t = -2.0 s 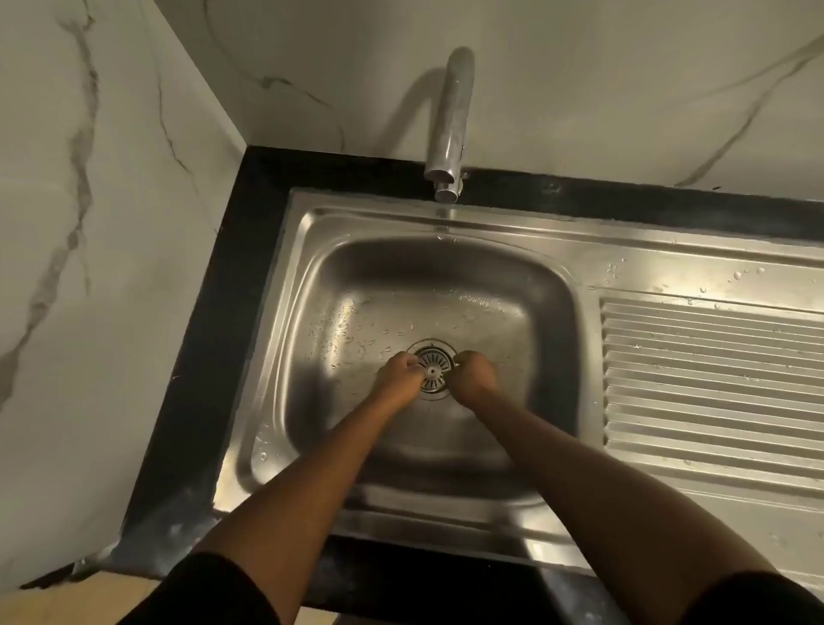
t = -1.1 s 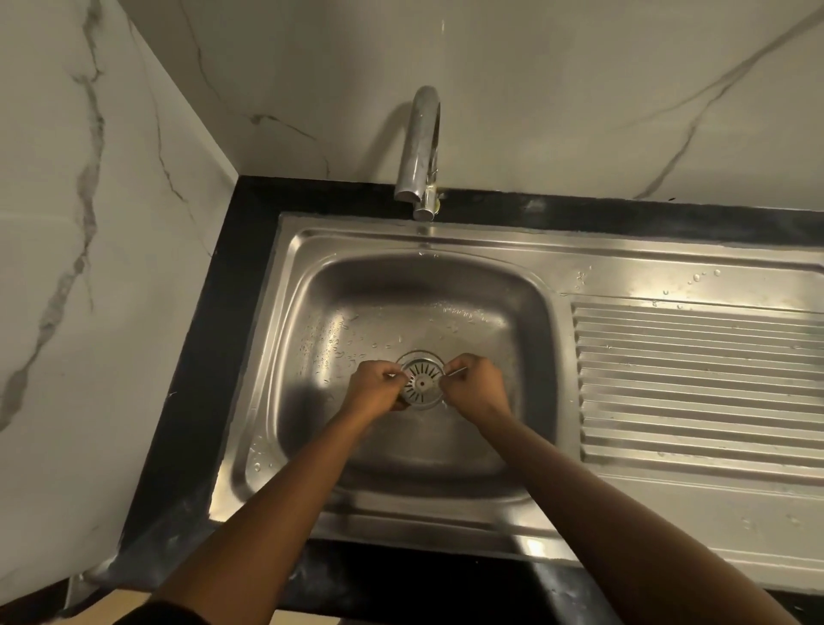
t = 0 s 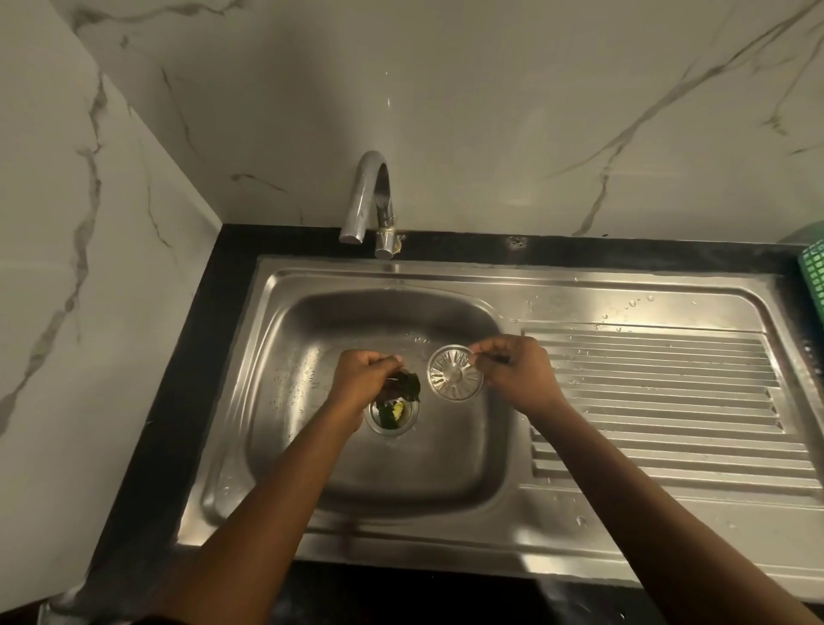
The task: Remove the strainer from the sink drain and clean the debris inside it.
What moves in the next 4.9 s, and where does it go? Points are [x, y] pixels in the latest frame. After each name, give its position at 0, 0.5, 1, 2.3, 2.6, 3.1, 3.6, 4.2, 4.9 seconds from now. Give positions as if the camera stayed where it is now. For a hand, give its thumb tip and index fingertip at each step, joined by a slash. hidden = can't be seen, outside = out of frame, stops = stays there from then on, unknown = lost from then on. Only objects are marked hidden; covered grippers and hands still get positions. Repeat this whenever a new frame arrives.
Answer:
round metal sink strainer: [455, 372] [445, 361] [478, 289] [480, 255] stops
green leafy debris: [391, 412] [391, 412] [391, 412] [391, 412] [391, 412] [382, 414] [386, 405] [392, 393] [344, 470]
left hand: [401, 362]/[401, 367] [401, 348]/[405, 354] [456, 293]/[453, 286] [432, 306]/[434, 297] [389, 377]/[389, 368] [367, 414]/[374, 402] [363, 413]/[369, 401] [375, 417]/[376, 396] [328, 468]/[325, 452]
right hand: [474, 358]/[469, 351] [469, 351]/[463, 345] [503, 285]/[499, 281] [496, 296]/[489, 280] [439, 373]/[425, 361] [390, 415]/[382, 406] [385, 410]/[385, 408] [397, 407]/[398, 402] [356, 469]/[350, 467]

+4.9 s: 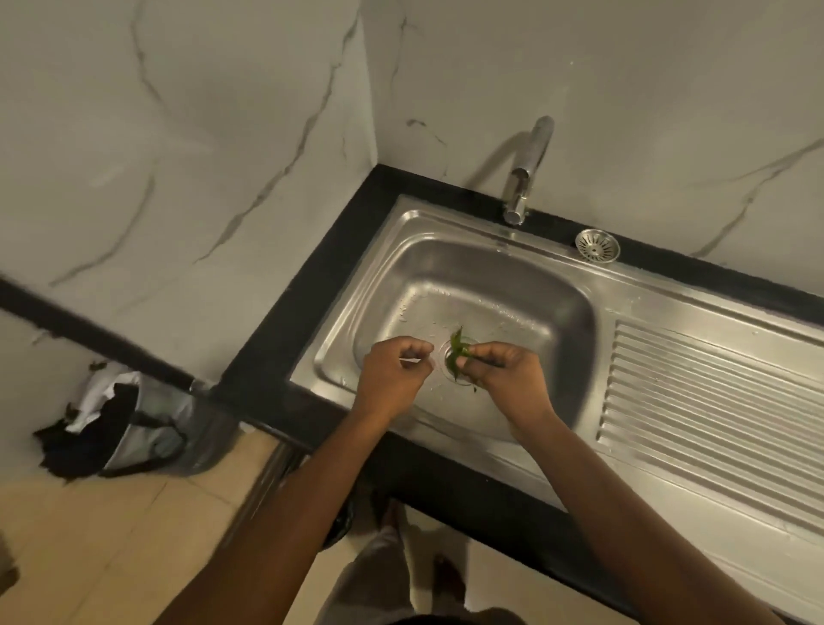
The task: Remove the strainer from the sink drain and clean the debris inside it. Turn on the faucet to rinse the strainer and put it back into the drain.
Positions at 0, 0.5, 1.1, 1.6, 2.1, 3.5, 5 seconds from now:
green leafy debris: [457, 353] [291, 450] [235, 528] [254, 520] [238, 549] hidden hidden
left hand: [431, 359]/[431, 347] [275, 465]/[276, 452] [211, 563]/[216, 551] [226, 557]/[232, 547] [213, 555]/[216, 545] [430, 369]/[429, 356] [500, 229]/[500, 224]
right hand: [458, 363]/[458, 356] [306, 454]/[304, 443] [245, 525]/[246, 517] [264, 512]/[264, 509] [255, 514]/[251, 510] [486, 382]/[482, 370] [554, 292]/[553, 283]

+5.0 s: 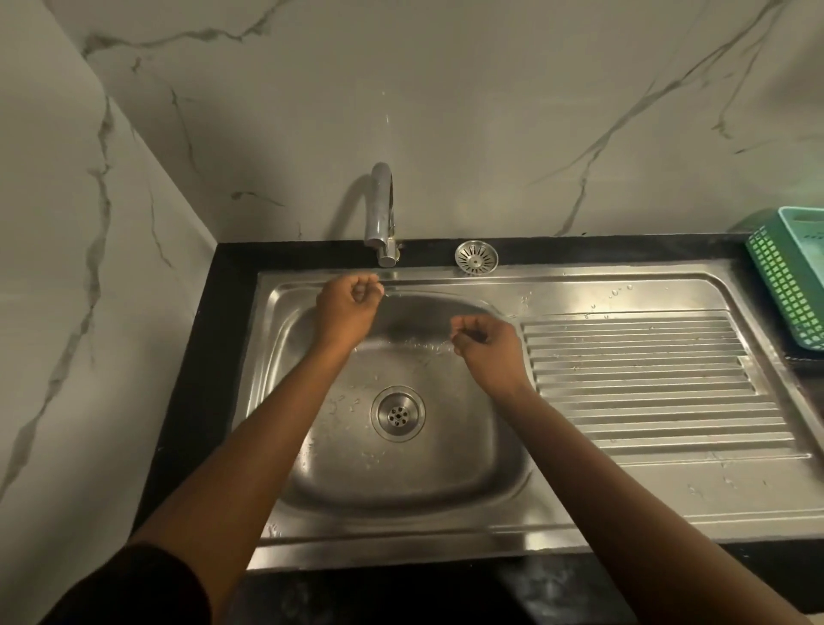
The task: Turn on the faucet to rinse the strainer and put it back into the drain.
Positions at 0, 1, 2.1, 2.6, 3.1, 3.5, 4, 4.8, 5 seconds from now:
round metal sink strainer: [476, 258] [476, 258] [395, 319] [383, 331] [373, 328] [406, 316] [376, 325] [388, 309] [377, 312]
left hand: [380, 289]/[378, 281] [378, 254]/[375, 258] [367, 317]/[374, 311] [366, 331]/[363, 324] [351, 339]/[353, 336] [385, 323]/[393, 326] [363, 326]/[361, 315] [388, 330]/[379, 299] [374, 332]/[362, 297]
right hand: [458, 335]/[453, 325] [469, 279]/[476, 283] [413, 313]/[416, 312] [409, 333]/[401, 333] [390, 311]/[381, 313] [416, 288]/[407, 291] [396, 314]/[386, 308] [410, 298]/[402, 290] [398, 307]/[384, 287]

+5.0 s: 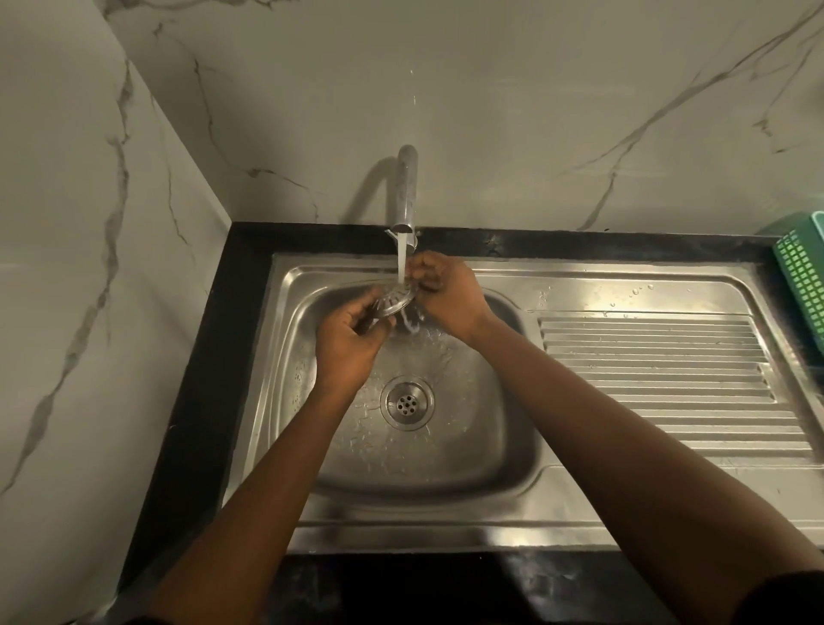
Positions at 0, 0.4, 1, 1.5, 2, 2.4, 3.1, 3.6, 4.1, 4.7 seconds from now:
round metal sink strainer: [394, 300] [404, 301] [395, 298] [393, 300] [403, 307] [382, 317] [423, 355] [423, 361] [415, 367] [404, 391]
left hand: [392, 320]/[381, 284] [395, 311]/[407, 309] [385, 313]/[388, 307] [375, 312]/[384, 308] [394, 328]/[399, 330] [373, 331]/[374, 329] [383, 241]/[376, 232] [403, 244]/[406, 233] [379, 327]/[382, 323] [379, 396]/[382, 394]
right hand: [416, 296]/[403, 275] [414, 286]/[406, 279] [414, 282]/[405, 276] [415, 290]/[410, 284] [416, 285]/[405, 282] [404, 308]/[399, 305] [446, 348]/[439, 347] [442, 356]/[443, 350] [437, 371]/[436, 364] [426, 391]/[424, 384]

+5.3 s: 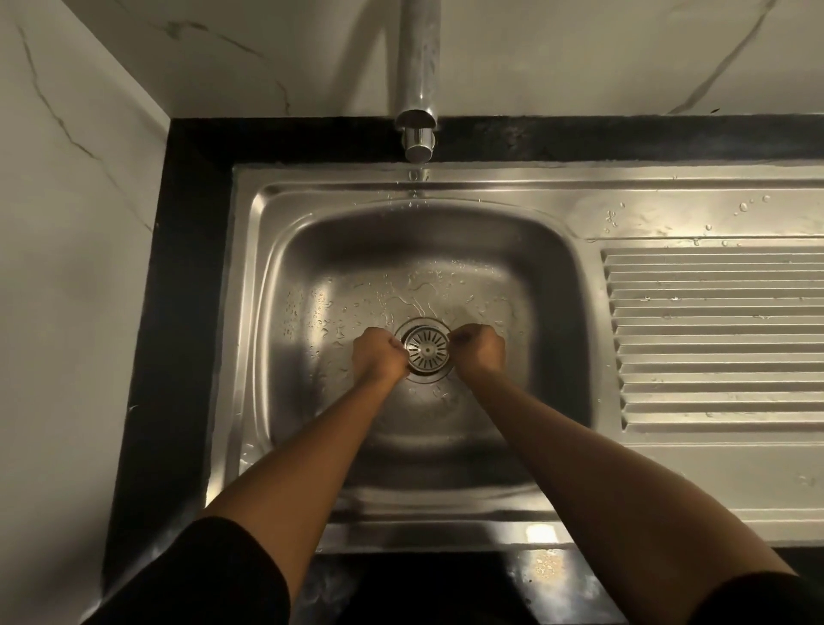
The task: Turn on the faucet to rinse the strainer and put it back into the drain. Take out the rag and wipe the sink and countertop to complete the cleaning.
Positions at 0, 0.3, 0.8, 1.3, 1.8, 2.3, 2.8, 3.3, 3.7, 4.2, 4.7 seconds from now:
left hand: [400, 360]/[404, 357] [397, 353]/[403, 355] [430, 333]/[436, 334] [670, 395]/[672, 387] outside outside outside outside outside outside outside
right hand: [457, 345]/[449, 336] [458, 345]/[449, 334] [473, 341]/[463, 334] [704, 425]/[689, 406] outside outside outside outside outside outside outside

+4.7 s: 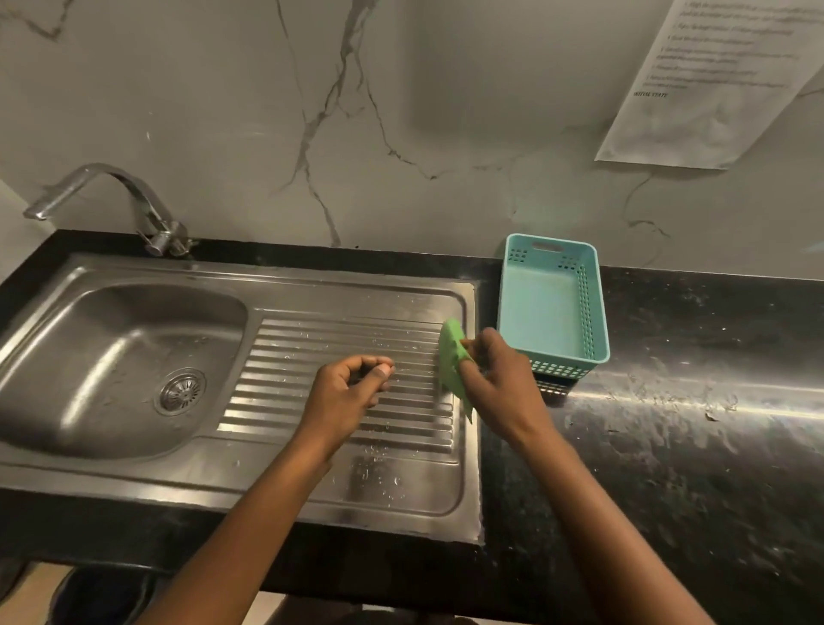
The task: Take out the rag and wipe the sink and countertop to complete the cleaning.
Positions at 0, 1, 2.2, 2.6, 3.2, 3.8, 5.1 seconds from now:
green rag: [455, 365] [374, 399] [243, 432] [332, 401] [238, 412] [372, 421] [220, 442]
left hand: [382, 366]/[391, 361] [248, 372]/[258, 369] [224, 359]/[234, 359] [225, 361]/[235, 361] [187, 372]/[203, 370] [198, 373]/[208, 372] [212, 374]/[222, 375]
right hand: [463, 356]/[469, 360] [324, 378]/[364, 360] [165, 431]/[214, 394] [303, 433]/[339, 398] [157, 417]/[238, 390] [320, 404]/[368, 419] [159, 471]/[207, 424]

